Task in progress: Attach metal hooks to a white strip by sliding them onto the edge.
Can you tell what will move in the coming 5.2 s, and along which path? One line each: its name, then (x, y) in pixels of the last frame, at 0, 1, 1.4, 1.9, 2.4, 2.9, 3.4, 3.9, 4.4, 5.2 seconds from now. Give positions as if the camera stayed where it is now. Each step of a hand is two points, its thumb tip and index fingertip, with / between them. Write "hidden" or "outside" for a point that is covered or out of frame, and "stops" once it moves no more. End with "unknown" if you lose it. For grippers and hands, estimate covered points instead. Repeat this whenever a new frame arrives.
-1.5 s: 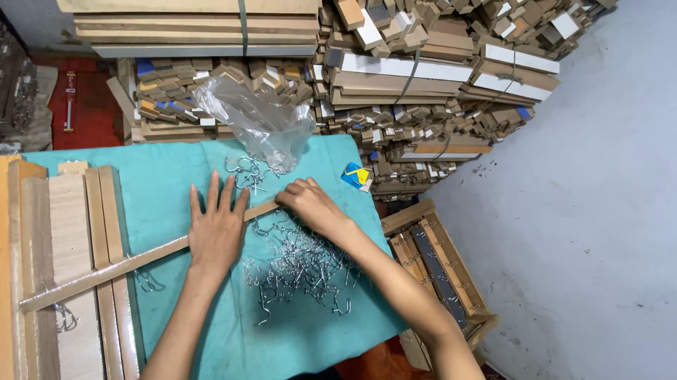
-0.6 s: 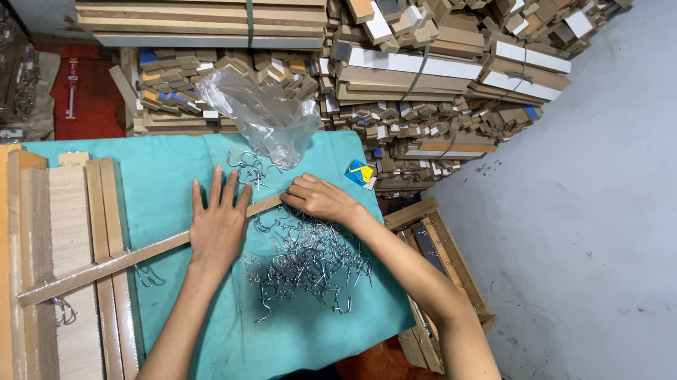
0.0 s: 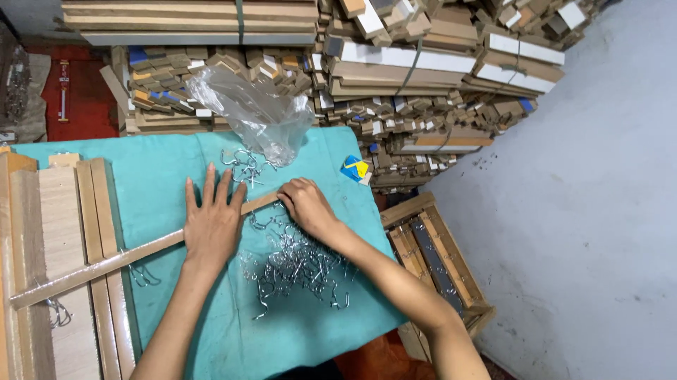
left hand: (238, 217)/(244, 186) (240, 219)/(244, 187) (238, 218)/(244, 186) (253, 215)/(246, 177) (251, 211)/(231, 185) stops

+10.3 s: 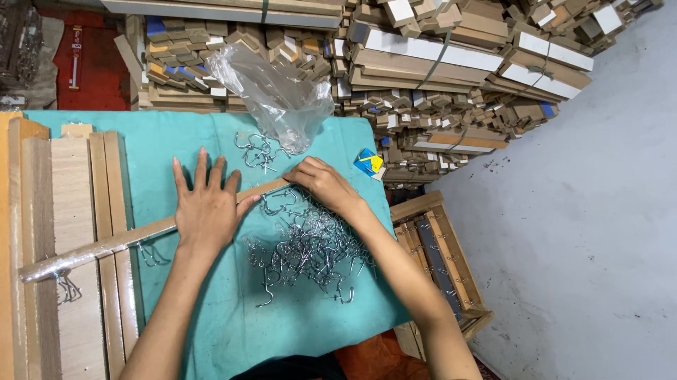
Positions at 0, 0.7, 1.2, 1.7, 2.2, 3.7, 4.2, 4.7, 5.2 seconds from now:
long wooden strip with hooks: (169, 225) (169, 226) (170, 225) (168, 223) (169, 224) (182, 217) (212, 199) (249, 191) (247, 192)
left hand: (261, 195)/(238, 173) (262, 195)/(238, 174) (261, 195)/(239, 173) (261, 195)/(239, 173) (260, 195)/(238, 173) (204, 222)/(190, 213) (230, 201)/(217, 194) (254, 198)/(245, 190) (197, 235)/(186, 224)
right hand: (290, 180)/(288, 180) (290, 178)/(295, 180) (294, 177)/(297, 184) (288, 181)/(289, 180) (290, 179)/(292, 185) (265, 242)/(273, 245) (265, 223)/(270, 221) (267, 206)/(263, 201) (218, 213)/(213, 208)

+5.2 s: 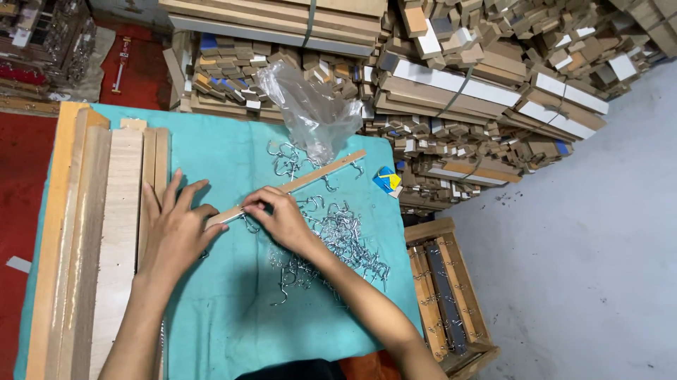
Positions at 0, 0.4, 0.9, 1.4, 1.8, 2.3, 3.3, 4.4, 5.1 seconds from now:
left hand: (225, 228)/(217, 217) (222, 231)/(217, 218) (223, 228)/(217, 219) (219, 229)/(216, 219) (224, 229)/(214, 219) (226, 228)/(218, 210) (230, 226)/(215, 199) stops
right hand: (248, 209)/(244, 204) (228, 215)/(226, 213) (224, 215)/(224, 218) (221, 216)/(224, 219) (223, 220)/(217, 216) (225, 215)/(223, 220) (222, 215)/(226, 217) (215, 220)/(223, 214) (221, 219)/(222, 219)

